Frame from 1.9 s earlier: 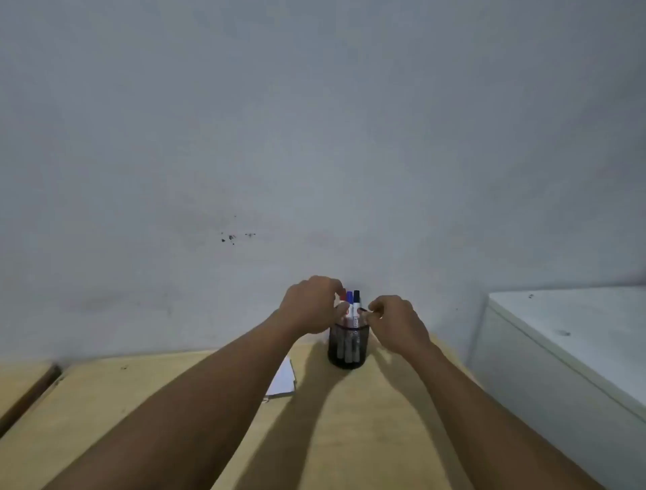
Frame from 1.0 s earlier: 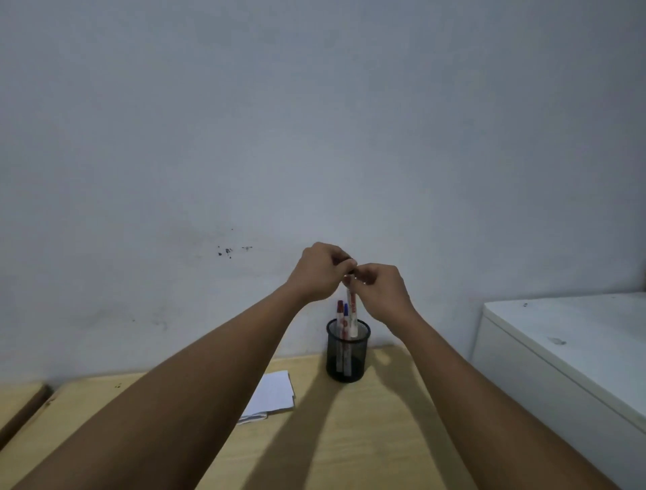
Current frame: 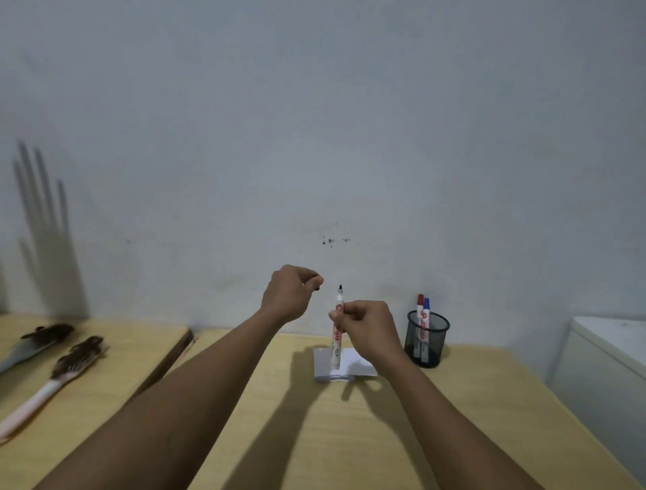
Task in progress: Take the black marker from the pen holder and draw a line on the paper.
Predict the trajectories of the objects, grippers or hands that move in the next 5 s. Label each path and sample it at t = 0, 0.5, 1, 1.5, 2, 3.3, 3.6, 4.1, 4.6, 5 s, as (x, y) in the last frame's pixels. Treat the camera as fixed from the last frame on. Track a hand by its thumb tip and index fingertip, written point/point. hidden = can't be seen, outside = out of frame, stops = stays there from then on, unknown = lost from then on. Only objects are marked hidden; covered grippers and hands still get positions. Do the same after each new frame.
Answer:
black marker: (337, 329) (336, 347) (355, 343) (368, 347) (362, 371) (349, 357) (350, 358) (354, 353) (366, 330) (386, 319)
black marker cap: (318, 285) hidden hidden hidden (292, 355) (292, 355) (292, 355) (292, 355) (292, 353) (337, 332)
folded white paper: (344, 364) (344, 364) (344, 364) (349, 373) (360, 404) stops
left hand: (320, 276)/(321, 279) (293, 350)/(294, 353) (325, 365)/(317, 335) (331, 383)/(325, 324) (340, 414)/(327, 374) (333, 414)/(322, 385) (333, 414)/(322, 384) (333, 415)/(320, 385) (297, 352)/(295, 354) (335, 334)/(339, 332)
right hand: (331, 312)/(332, 314) (332, 331)/(338, 319) (351, 327)/(364, 310) (363, 330)/(374, 314) (366, 356)/(357, 345) (334, 363)/(337, 365) (334, 364)/(336, 367) (340, 358)/(340, 369) (352, 331)/(349, 343) (367, 315)/(361, 328)

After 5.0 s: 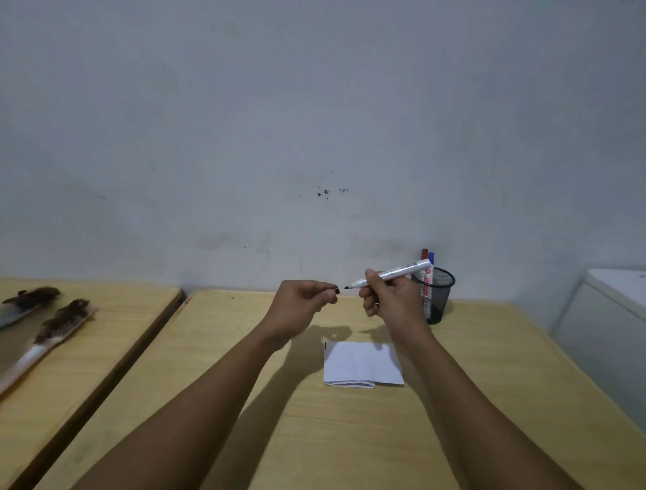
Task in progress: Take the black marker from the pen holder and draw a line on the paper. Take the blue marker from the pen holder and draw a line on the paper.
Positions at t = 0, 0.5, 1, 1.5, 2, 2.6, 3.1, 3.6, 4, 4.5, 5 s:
black marker: (389, 275) (444, 257) (452, 244) (448, 274) (435, 283) stops
blue marker: (429, 286) (429, 286) (429, 286) (429, 286) (433, 283) (422, 227) (407, 235) (391, 248) (390, 278) (375, 299) (357, 320)
black marker cap: (335, 290) (392, 272) (446, 232) (449, 250) (437, 257) stops
blue marker cap: (431, 258) (431, 258) (431, 258) (431, 258) (435, 255) (398, 205) (357, 235) (335, 244) (304, 288) (296, 318) (297, 318)
left hand: (332, 291)/(337, 289) (397, 272)/(401, 271) (457, 228)/(447, 225) (432, 254)/(433, 246) (439, 253)/(433, 249) (397, 195)/(398, 197) (354, 217)/(361, 240) (330, 221)/(325, 261) (305, 294)/(304, 292) (298, 324)/(298, 319) (334, 363)/(321, 346)
right hand: (368, 271)/(361, 285) (416, 252)/(408, 272) (444, 242)/(445, 239) (446, 263)/(449, 241) (450, 257)/(443, 247) (427, 240)/(424, 235) (384, 227)/(377, 230) (370, 249)/(368, 241) (370, 280)/(369, 272) (356, 302)/(355, 295) (336, 324)/(336, 330)

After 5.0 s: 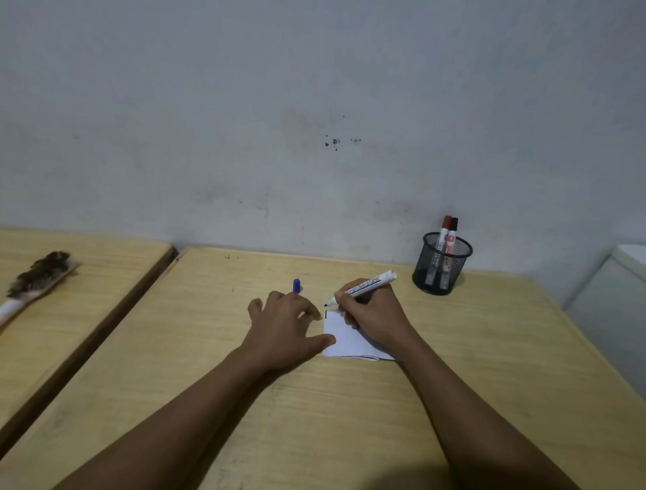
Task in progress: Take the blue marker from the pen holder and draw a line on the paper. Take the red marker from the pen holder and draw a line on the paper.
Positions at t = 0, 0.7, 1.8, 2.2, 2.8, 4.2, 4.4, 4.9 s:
blue marker: (362, 289) (363, 294) (391, 268) (409, 268) (489, 234) (467, 240) (459, 249) (458, 250)
red marker: (438, 251) (438, 251) (438, 251) (438, 251) (438, 251) (438, 251) (444, 251) (453, 199)
blue marker cap: (297, 286) (297, 286) (297, 286) (298, 277) (400, 239) (475, 211) (465, 221) (462, 222)
red marker cap: (446, 221) (446, 221) (446, 221) (446, 221) (446, 221) (446, 221) (447, 223) (435, 169)
left hand: (335, 334)/(321, 314) (333, 337)/(326, 323) (330, 316)/(309, 301) (303, 276)/(302, 279) (407, 245)/(408, 241) (451, 227)/(455, 208) (448, 226)/(453, 215) (441, 173)/(441, 162)
right hand: (339, 293)/(339, 299) (338, 297)/(337, 305) (365, 264)/(360, 270) (380, 264)/(375, 271) (440, 226)/(426, 243) (464, 227)/(471, 200) (460, 230)/(462, 208) (458, 204)/(459, 189)

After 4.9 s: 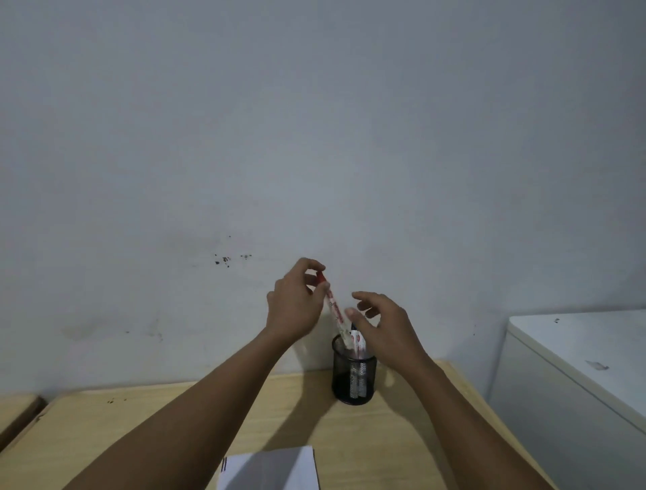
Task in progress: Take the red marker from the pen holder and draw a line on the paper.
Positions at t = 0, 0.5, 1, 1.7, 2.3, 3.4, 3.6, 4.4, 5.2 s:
red marker: (335, 309) (304, 303) (258, 332) (278, 375) (283, 392) (264, 427) (264, 428) (277, 413) (297, 355)
red marker cap: (321, 277) (247, 302) (190, 322) (187, 403) (186, 444) (180, 451) (180, 451) (180, 451) (220, 383)
left hand: (327, 280)/(325, 270) (253, 299)/(250, 294) (173, 290)/(197, 331) (186, 406)/(173, 418) (188, 446)/(194, 433) outside/(221, 478) outside/(221, 477) outside/(206, 478) (225, 380)/(219, 376)
right hand: (349, 309)/(351, 291) (279, 293)/(273, 296) (224, 318)/(220, 312) (248, 377)/(253, 358) (254, 402)/(258, 385) (240, 434)/(237, 446) (238, 436)/(236, 445) (252, 419)/(247, 433) (270, 348)/(255, 367)

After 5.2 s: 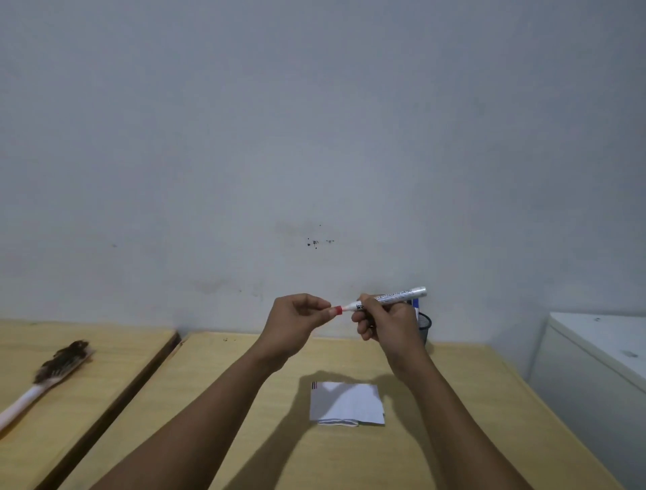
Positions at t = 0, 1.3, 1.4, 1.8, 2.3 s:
red marker: (384, 300) (409, 270) (411, 269) (428, 292) (419, 323)
red marker cap: (336, 310) (399, 261) (404, 257) (435, 266) (419, 299)
left hand: (337, 311)/(330, 310) (404, 259)/(400, 256) (405, 255)/(403, 249) (412, 313)/(398, 289) (412, 327)/(399, 314)
right hand: (363, 296)/(352, 307) (396, 266)/(400, 261) (401, 264)/(405, 260) (425, 283)/(432, 262) (417, 309)/(415, 291)

